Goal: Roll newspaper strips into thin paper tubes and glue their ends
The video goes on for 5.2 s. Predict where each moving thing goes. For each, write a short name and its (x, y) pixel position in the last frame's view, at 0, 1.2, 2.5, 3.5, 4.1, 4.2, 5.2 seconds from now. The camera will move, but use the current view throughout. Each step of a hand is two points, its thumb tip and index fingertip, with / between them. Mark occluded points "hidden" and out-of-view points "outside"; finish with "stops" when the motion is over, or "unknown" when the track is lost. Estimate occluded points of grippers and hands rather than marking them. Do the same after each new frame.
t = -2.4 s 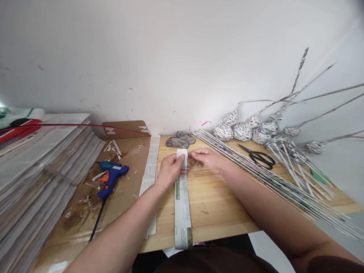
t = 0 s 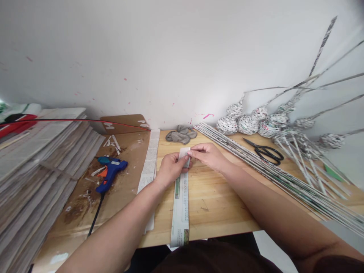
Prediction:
left hand: (191, 156)/(192, 161) (191, 154)/(194, 159) (194, 159)/(193, 163) (195, 158)/(197, 163) (198, 162)/(201, 165) (198, 161)/(201, 165) (200, 165)/(202, 166)

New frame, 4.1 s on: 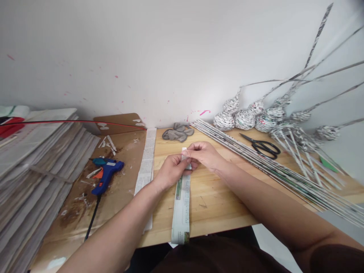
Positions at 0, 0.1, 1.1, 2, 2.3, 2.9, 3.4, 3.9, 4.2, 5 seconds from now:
left hand: (194, 159)/(198, 162) (195, 159)/(198, 162) (197, 162)/(199, 163) (199, 163)/(201, 165) (201, 171)/(198, 169) (199, 164)/(199, 166) (200, 164)/(202, 167) (200, 164)/(204, 167) stops

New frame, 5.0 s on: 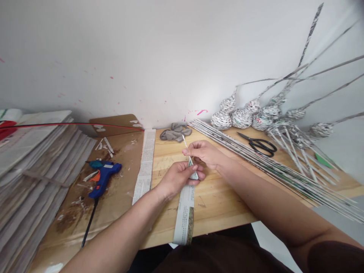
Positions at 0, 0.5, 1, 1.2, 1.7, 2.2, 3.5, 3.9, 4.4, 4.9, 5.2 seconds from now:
newspaper strip rolled into a thin tube: (187, 196) (186, 195) (186, 195) (186, 194) (186, 193) (187, 192) (186, 192) (184, 191) (185, 191) (185, 192) (192, 179)
right hand: (183, 151)/(191, 154) (184, 152)/(184, 156) (184, 151)/(190, 154) (184, 151)/(184, 157) (185, 151)/(189, 154) (185, 154)/(184, 157) (185, 153)/(184, 157) (185, 145)/(183, 155) (185, 153)/(188, 155) (188, 149)/(189, 153) (187, 149)/(191, 152)

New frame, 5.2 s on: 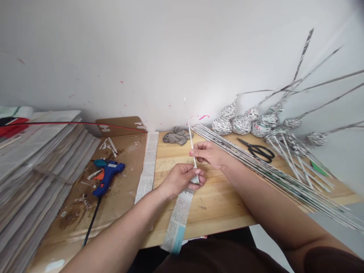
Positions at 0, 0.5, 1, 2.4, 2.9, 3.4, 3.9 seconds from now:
newspaper strip rolled into a thin tube: (194, 180) (191, 174) (185, 169) (192, 179) (194, 181) stops
left hand: (202, 169)/(205, 175) (197, 163)/(204, 168) (190, 157)/(196, 162) (200, 167)/(203, 173) (202, 170)/(204, 175) (202, 170)/(204, 175) (203, 173)/(206, 178)
right hand: (190, 152)/(193, 155) (176, 140)/(175, 135) unknown

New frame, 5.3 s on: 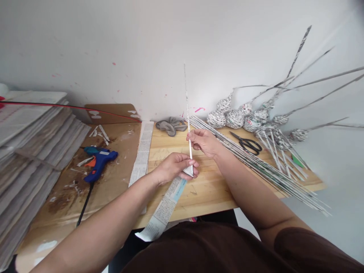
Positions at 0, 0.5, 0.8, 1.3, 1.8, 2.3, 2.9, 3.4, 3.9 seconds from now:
newspaper strip rolled into a thin tube: (190, 168) (191, 160) (192, 160) (191, 157) (192, 157) (194, 155) (194, 153) (194, 148) (195, 132)
right hand: (188, 133)/(188, 140) (190, 133)/(189, 138) (190, 133)/(190, 137) (187, 139)/(185, 145) (189, 135)/(187, 142) (191, 134)/(192, 139) (190, 139)/(192, 143) (192, 140)/(191, 142) (191, 145)/(194, 146)

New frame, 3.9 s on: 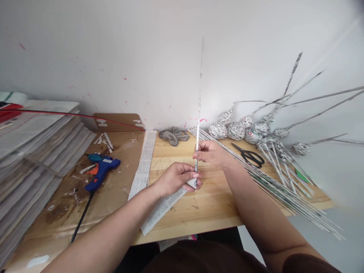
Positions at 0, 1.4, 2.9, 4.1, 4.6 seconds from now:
newspaper strip rolled into a thin tube: (197, 144) (206, 125) (211, 109) (252, 123) (226, 158)
left hand: (201, 174)/(202, 179) (203, 179)/(204, 183) (202, 179)/(203, 181) (181, 152)/(179, 150) (155, 133)/(155, 135)
right hand: (194, 157)/(197, 158) (201, 145)/(202, 148) (200, 150)/(200, 153) (203, 141)/(204, 140) (180, 150)/(176, 152)

